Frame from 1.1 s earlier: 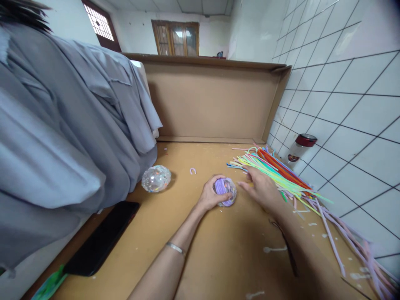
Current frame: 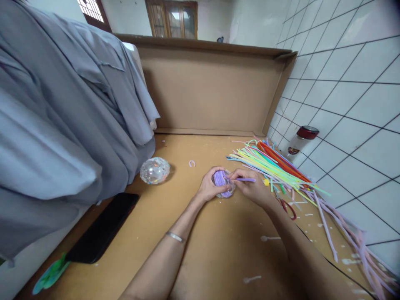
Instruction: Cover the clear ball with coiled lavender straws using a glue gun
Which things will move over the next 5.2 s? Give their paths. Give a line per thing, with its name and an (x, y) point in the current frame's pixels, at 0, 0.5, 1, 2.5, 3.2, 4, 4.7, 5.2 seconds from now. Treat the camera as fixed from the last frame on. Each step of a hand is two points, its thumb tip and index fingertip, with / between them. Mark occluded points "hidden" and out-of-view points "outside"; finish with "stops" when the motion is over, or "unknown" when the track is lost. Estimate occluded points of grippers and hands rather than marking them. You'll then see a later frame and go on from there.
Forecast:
lavender straw: (242, 179) (241, 181) (241, 182) (242, 181) (243, 180) (243, 179) (214, 161) (217, 163)
left hand: (229, 187)/(225, 171) (230, 187)/(225, 171) (229, 187)/(225, 171) (231, 186)/(226, 172) (231, 185)/(225, 171) (234, 201)/(228, 176) (226, 183)/(216, 167) (227, 186)/(219, 170)
right hand: (233, 181)/(230, 183) (233, 183)/(230, 186) (231, 184)/(228, 187) (231, 182)/(229, 186) (232, 183)/(229, 185) (231, 182)/(229, 184) (237, 169)/(237, 167) (235, 173)/(231, 173)

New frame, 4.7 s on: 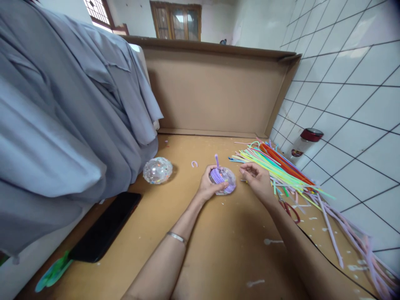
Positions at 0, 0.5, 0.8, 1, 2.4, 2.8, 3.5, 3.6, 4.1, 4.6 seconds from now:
clear ball with lavender coils: (224, 181) (225, 183) (222, 181) (223, 180) (228, 186) stops
yellow glue gun: (270, 185) (270, 185) (257, 185) (258, 183) (248, 165) stops
lavender straw: (217, 162) (220, 164) (218, 163) (218, 162) (227, 169) (229, 171) stops
left hand: (229, 184)/(219, 169) (230, 188)/(222, 171) (228, 183)/(219, 169) (228, 184)/(219, 169) (233, 193)/(227, 173) stops
right hand: (240, 171)/(240, 169) (238, 175)/(234, 175) (254, 179)/(262, 182) (254, 187)/(265, 189) (251, 172)/(256, 169) stops

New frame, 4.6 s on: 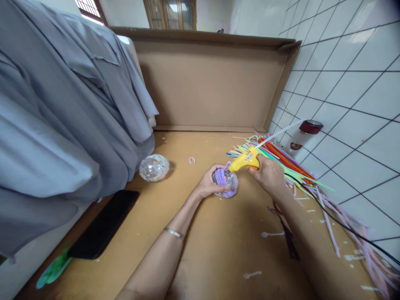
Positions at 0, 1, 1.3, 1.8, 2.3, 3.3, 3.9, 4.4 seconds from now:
yellow glue gun: (247, 159) (247, 159) (247, 158) (252, 166) hidden hidden hidden hidden
lavender straw: (227, 167) (227, 166) (227, 166) (226, 164) (228, 165) (239, 175) stops
right hand: (251, 167)/(254, 165) (252, 166)/(255, 165) (253, 166)/(255, 165) (253, 170)/(262, 167) (236, 170)/(236, 151) (236, 177)/(231, 179) (234, 179)/(230, 181) (234, 180)/(230, 182)

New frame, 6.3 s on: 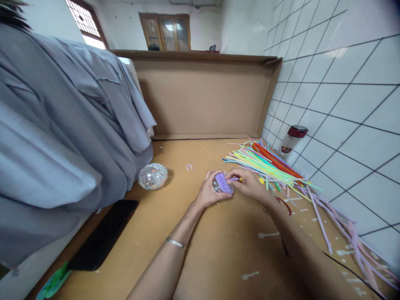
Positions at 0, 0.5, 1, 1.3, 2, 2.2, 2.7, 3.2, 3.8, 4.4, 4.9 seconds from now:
clear ball with lavender coils: (223, 184) (221, 191) (213, 195) (215, 195) (216, 195) (216, 195) (216, 195) (218, 196) (227, 208) stops
lavender straw: (234, 179) (201, 170) (195, 178) (194, 178) (194, 176) (195, 176) (194, 175) (213, 181) (234, 190) stops
left hand: (231, 197)/(223, 173) (213, 188)/(217, 179) (201, 185)/(214, 185) (203, 185)/(214, 184) (207, 191)/(214, 182) (208, 192)/(215, 183) (209, 192)/(214, 182) (224, 204)/(214, 180) (230, 220)/(230, 191) (229, 217)/(232, 192) (233, 218)/(231, 193)
right hand: (229, 182)/(225, 181) (239, 184)/(233, 181) (224, 204)/(221, 188) (222, 205)/(221, 188) (223, 205)/(222, 186) (223, 205)/(224, 186) (223, 206)/(224, 187) (229, 201)/(231, 186) (233, 201)/(230, 189) (233, 199)/(228, 197) (234, 198)/(229, 195)

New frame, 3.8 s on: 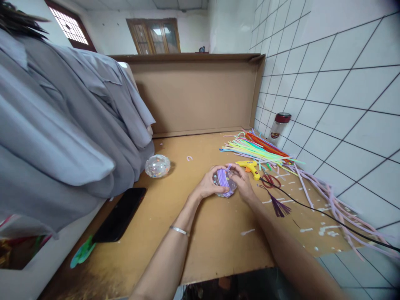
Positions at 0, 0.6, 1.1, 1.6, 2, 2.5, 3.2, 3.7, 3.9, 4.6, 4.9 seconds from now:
yellow glue gun: (250, 167) (250, 167) (250, 167) (250, 167) (250, 167) (247, 164) (249, 158) (244, 159) stops
lavender straw: (230, 167) (231, 168) (230, 168) (228, 171) (228, 170) (219, 166) (216, 162) (220, 163) stops
left hand: (228, 191)/(226, 169) (227, 189)/(228, 169) (231, 188)/(228, 170) (227, 191)/(226, 172) (228, 189)/(227, 172) (225, 182)/(220, 167) (222, 180)/(218, 165) (224, 180)/(220, 165) stops
right hand: (229, 175)/(226, 167) (229, 172)/(225, 172) (230, 171)/(226, 170) (232, 168)/(225, 173) (233, 167)/(224, 171) (244, 167)/(252, 167) (248, 164)/(256, 160) (245, 165)/(250, 164) stops

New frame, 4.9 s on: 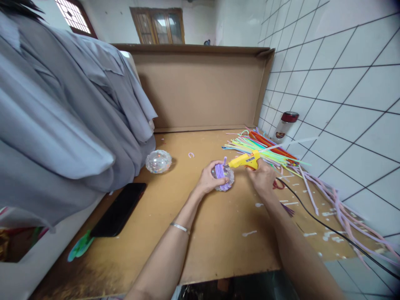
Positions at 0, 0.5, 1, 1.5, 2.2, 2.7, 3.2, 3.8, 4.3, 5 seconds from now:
yellow glue gun: (246, 159) (246, 159) (246, 160) (247, 160) (247, 160) (253, 157) (251, 167) (257, 170) stops
lavender straw: (224, 163) (225, 162) (225, 163) (225, 163) (225, 163) (225, 163) (225, 163) (234, 168) stops
right hand: (249, 166)/(252, 165) (249, 166)/(252, 165) (250, 166)/(252, 166) (249, 166)/(252, 165) (249, 166)/(252, 166) (250, 164)/(257, 164) (252, 167)/(259, 164) (234, 170)/(226, 169) (233, 170)/(228, 171) (232, 173)/(228, 173)

